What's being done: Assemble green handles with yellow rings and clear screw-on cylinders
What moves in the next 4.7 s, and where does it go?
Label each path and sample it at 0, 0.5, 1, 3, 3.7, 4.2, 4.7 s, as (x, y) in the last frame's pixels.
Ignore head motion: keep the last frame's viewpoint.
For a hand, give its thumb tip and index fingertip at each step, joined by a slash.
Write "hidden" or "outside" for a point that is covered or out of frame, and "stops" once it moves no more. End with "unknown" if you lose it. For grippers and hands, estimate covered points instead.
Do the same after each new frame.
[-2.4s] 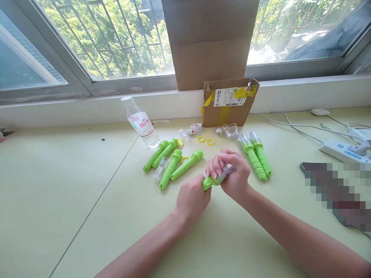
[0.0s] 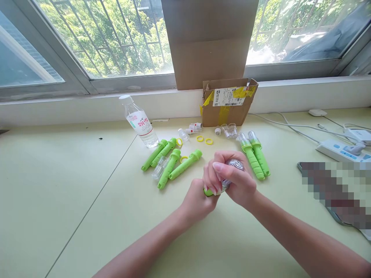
green handle with clear cylinder: (213, 189) (213, 185) (216, 168) (214, 150) (230, 158) stops
left hand: (220, 195)/(214, 195) (209, 190)/(207, 189) (213, 174)/(212, 176) unknown
right hand: (214, 167)/(229, 181) (215, 161)/(224, 177) (219, 146)/(225, 159) (205, 147)/(209, 142) (224, 153)/(226, 146) (222, 149)/(225, 143) (222, 149)/(222, 144)

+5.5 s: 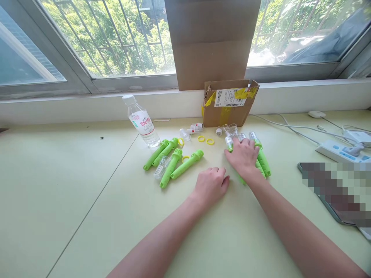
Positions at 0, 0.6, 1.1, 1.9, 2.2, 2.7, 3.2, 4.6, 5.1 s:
green plastic handle: (188, 164) (188, 164) (187, 164) (191, 168) (192, 169) (197, 169) stops
yellow ring: (210, 141) (210, 141) (210, 141) (210, 141) (212, 144) (216, 158) (219, 158) (216, 158) (216, 159)
left hand: (226, 178)/(222, 180) (219, 171)/(217, 173) (207, 161)/(203, 154) (201, 159)/(200, 155) (202, 160)/(201, 154) (207, 164)/(206, 157) (212, 166)/(212, 160) stops
right hand: (228, 149)/(234, 145) (225, 146)/(228, 140) (213, 154)/(213, 147) (210, 155)/(207, 146) (209, 155)/(207, 146) (217, 161)/(212, 152) (220, 161)/(216, 155) (213, 163)/(212, 154) (212, 164)/(215, 158)

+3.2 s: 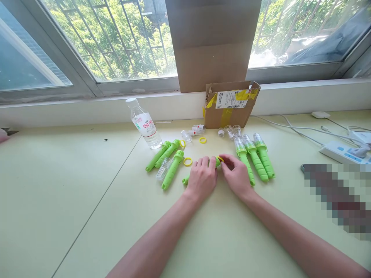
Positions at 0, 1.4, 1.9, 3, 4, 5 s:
left hand: (213, 168)/(214, 162) (211, 168)/(215, 161) (211, 168)/(215, 161) (210, 168)/(217, 157) (215, 168)/(207, 159) (212, 169)/(207, 167)
right hand: (222, 163)/(218, 157) (215, 164)/(214, 156) (214, 165)/(217, 160) (214, 167)/(218, 164) (217, 164)/(222, 163) (218, 163)/(224, 163)

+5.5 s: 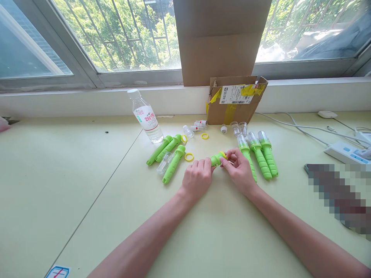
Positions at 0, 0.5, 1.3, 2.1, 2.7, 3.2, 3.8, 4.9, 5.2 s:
green plastic handle: (207, 164) (207, 165) (210, 163) (209, 164) (208, 166) (213, 160) (211, 165) stops
right hand: (220, 158)/(227, 160) (218, 161)/(228, 160) (217, 161)/(228, 160) (216, 163)/(228, 161) (214, 166)/(225, 161) (220, 159)/(232, 158) stops

